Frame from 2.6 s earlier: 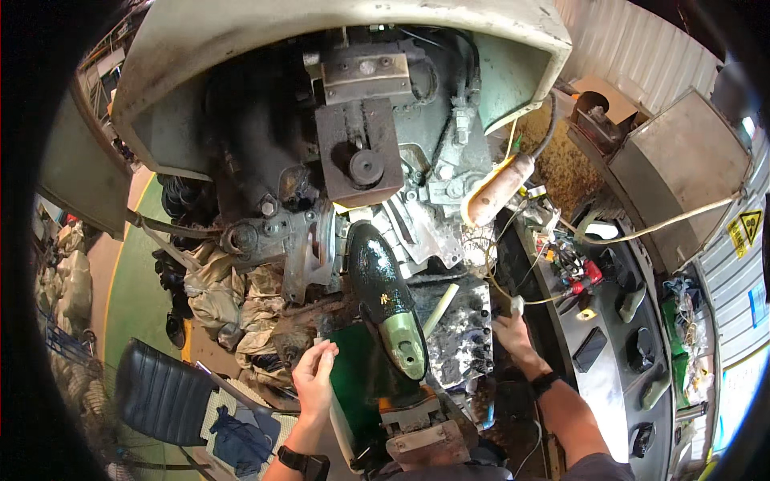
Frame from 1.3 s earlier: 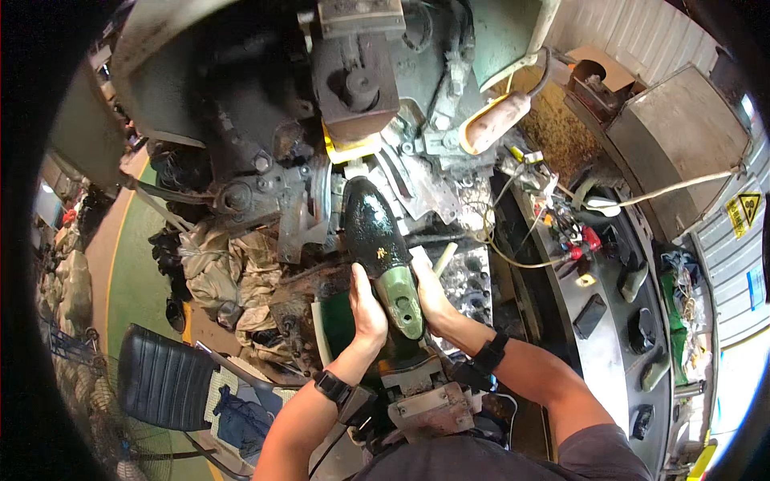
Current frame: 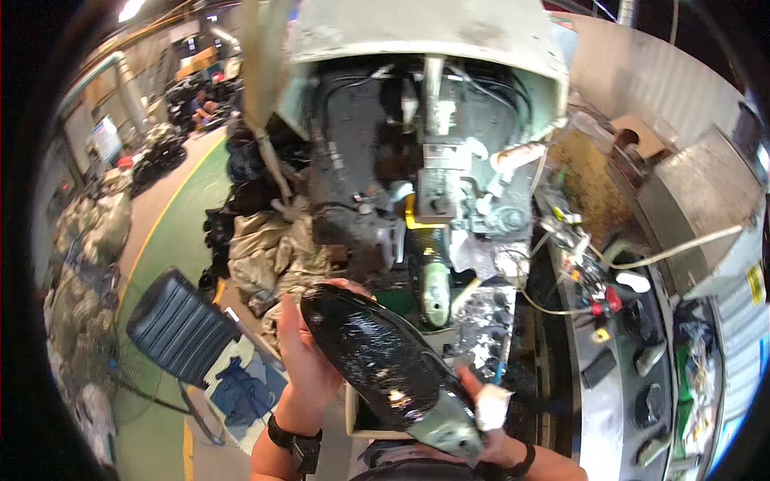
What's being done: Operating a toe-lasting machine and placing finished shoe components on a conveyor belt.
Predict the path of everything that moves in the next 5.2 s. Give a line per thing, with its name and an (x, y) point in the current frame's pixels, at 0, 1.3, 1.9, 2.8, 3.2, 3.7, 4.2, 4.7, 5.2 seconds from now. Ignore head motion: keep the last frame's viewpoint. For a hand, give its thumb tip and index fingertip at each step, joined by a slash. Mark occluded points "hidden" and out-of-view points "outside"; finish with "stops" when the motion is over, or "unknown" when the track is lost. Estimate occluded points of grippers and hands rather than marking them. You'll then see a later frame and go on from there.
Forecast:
glossy black shoe on green last: (385, 367) outside hidden hidden hidden hidden hidden hidden hidden
green shoe last: (652, 451) (652, 451) (652, 451) (615, 468) (597, 460) (589, 461) (568, 480) (570, 474) (572, 471)
black leather shoe upper: outside outside outside outside outside outside (583, 459) (578, 452) (577, 452)
left hand: (291, 292)/(336, 279) (586, 451)/(590, 442) (581, 427)/(578, 422) (600, 460)/(593, 463) (596, 466)/(599, 458) (605, 455)/(604, 446) (610, 438)/(604, 438) (609, 427)/(602, 424) (604, 435)/(600, 425)
right hand: (439, 447)/(456, 379) outside outside (592, 480)/outside outside outside outside/(569, 480) (559, 477)/(584, 477) (560, 478)/(586, 472)

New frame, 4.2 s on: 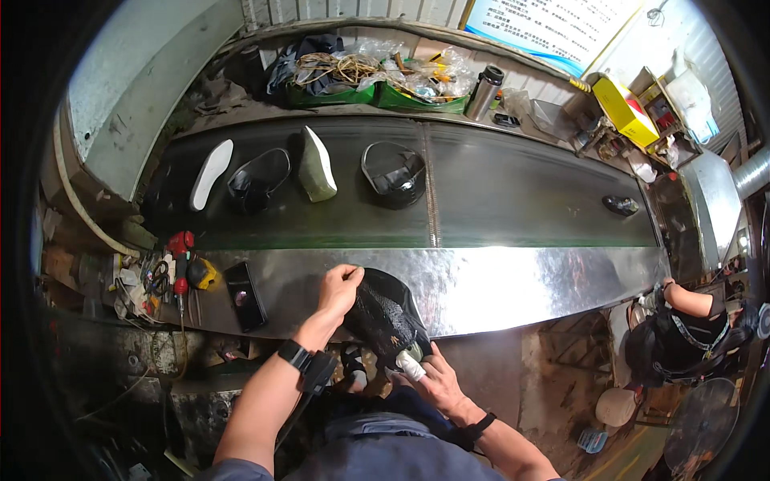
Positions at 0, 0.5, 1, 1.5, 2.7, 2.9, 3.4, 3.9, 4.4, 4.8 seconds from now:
green shoe last: (407, 357) (399, 348) (397, 341) (336, 426) outside outside outside outside (232, 472) (232, 472)
black leather shoe upper: (385, 315) (374, 314) (374, 315) (290, 394) outside (175, 478) (181, 470) stops
left hand: (364, 271)/(363, 277) (348, 269)/(342, 274) (357, 277)/(341, 280) (230, 378)/(227, 382) outside outside outside outside outside outside
right hand: (411, 380)/(405, 364) (399, 368)/(413, 326) (401, 366)/(404, 323) (306, 386)/(299, 369) outside outside outside outside (195, 407)/(201, 399) (264, 400)/(265, 397)

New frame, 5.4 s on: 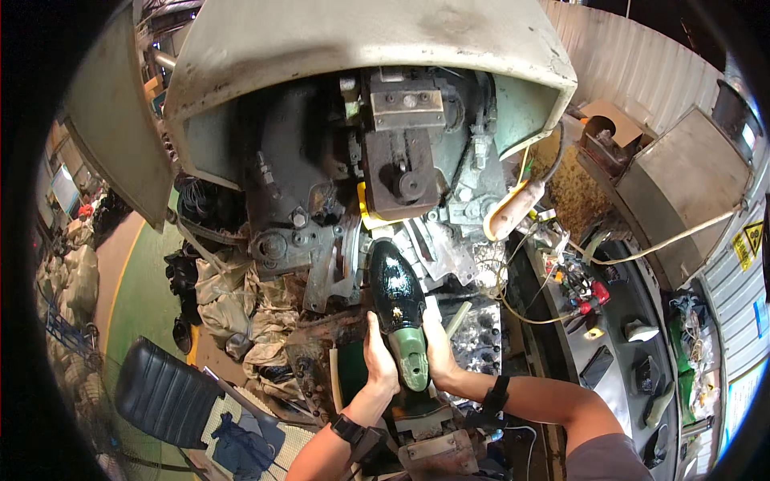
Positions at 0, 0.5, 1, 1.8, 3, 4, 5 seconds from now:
glossy black shoe on green last: hidden hidden (372, 410) (409, 480) (630, 478) hidden hidden
green shoe last: (658, 406) (658, 406) (658, 406) (658, 406) (658, 406) (658, 406) (628, 458)
black leather shoe upper: (656, 446) (656, 446) (656, 446) (656, 446) (656, 446) (657, 449) (617, 478)
left hand: (368, 315)/(397, 308) (378, 377)/(377, 378) (386, 413)/(372, 406) (340, 412)/(379, 400) (655, 455)/(651, 454) (546, 418)/(545, 415) (612, 468)/(607, 450)
right hand: (430, 314)/(414, 302) (462, 329)/(455, 332) (442, 363)/(433, 353) (457, 392)/(437, 393) (652, 470)/(650, 468) (665, 456)/(664, 463) outside

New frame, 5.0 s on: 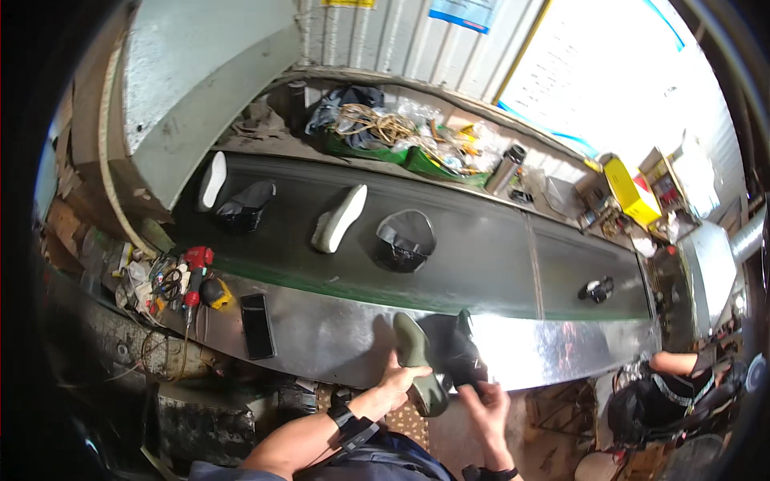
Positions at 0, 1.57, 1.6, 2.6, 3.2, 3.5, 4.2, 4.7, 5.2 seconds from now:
green shoe last: (417, 361) (399, 342) (399, 342) hidden (407, 387) (404, 386) outside hidden hidden
black leather shoe upper: (457, 349) (389, 399) (386, 399) (398, 367) (392, 359) (384, 359) outside hidden hidden
left hand: (426, 368)/(401, 346) (379, 362)/(371, 348) (376, 361)/(368, 345) (386, 321)/(381, 328) (389, 326)/(363, 315) (371, 323)/(357, 322) (172, 458)/(162, 454) unknown
right hand: (466, 390)/(479, 376) (449, 368)/(434, 356) (446, 372)/(431, 359) (410, 431)/(402, 418) (398, 409)/(416, 375) (396, 409)/(414, 375) (231, 480)/(224, 469) outside outside/(139, 466)

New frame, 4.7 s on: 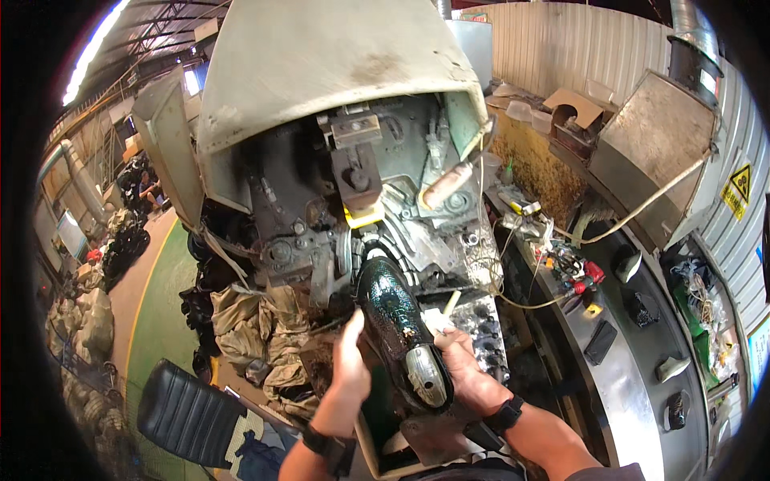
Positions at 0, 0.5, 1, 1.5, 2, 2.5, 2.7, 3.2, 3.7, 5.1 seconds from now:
green shoe last: (422, 370) (409, 328) (415, 335) (417, 340) (418, 336) (412, 333) stops
black leather shoe upper: (391, 313) (384, 277) (387, 283) (388, 286) (391, 282) (387, 281) (385, 282) stops
left hand: (360, 311)/(381, 305) (370, 307)/(383, 307) (371, 315)/(383, 318) (371, 319)/(385, 321) (368, 316)/(388, 309) (376, 321)/(397, 309) (379, 322)/(398, 311) (332, 367)/(333, 364) (344, 438)/(340, 433) (306, 479)/(280, 350)
right hand: (427, 328)/(421, 323) (418, 294)/(424, 289) (421, 295)/(422, 292) (423, 301)/(421, 297) (425, 299)/(417, 305) (429, 307)/(415, 301) (428, 308)/(412, 308) (467, 328)/(473, 326) (503, 381)/(496, 385) (480, 407)/(429, 400)

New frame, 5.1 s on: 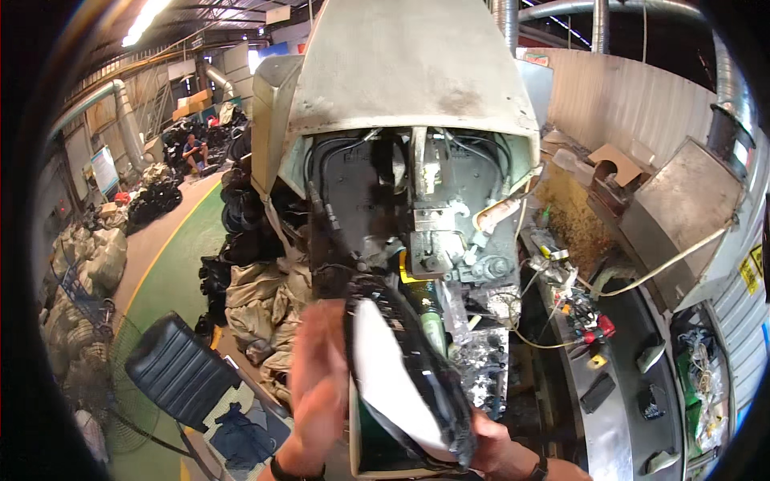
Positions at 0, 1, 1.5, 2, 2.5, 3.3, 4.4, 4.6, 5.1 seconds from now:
green shoe last: (432, 327) (432, 327) hidden hidden hidden (630, 446) hidden hidden hidden
black leather shoe upper: (420, 295) hidden hidden hidden hidden (646, 433) hidden hidden hidden
left hand: (315, 422)/(326, 303) (628, 437)/(628, 432) (527, 391)/(533, 375) (444, 339)/(399, 309) (470, 356)/(437, 340) (570, 423)/(576, 433) (579, 446)/(572, 447) (576, 439)/(567, 436) (555, 438)/(542, 433)
right hand: (479, 409)/(430, 399) outside unknown

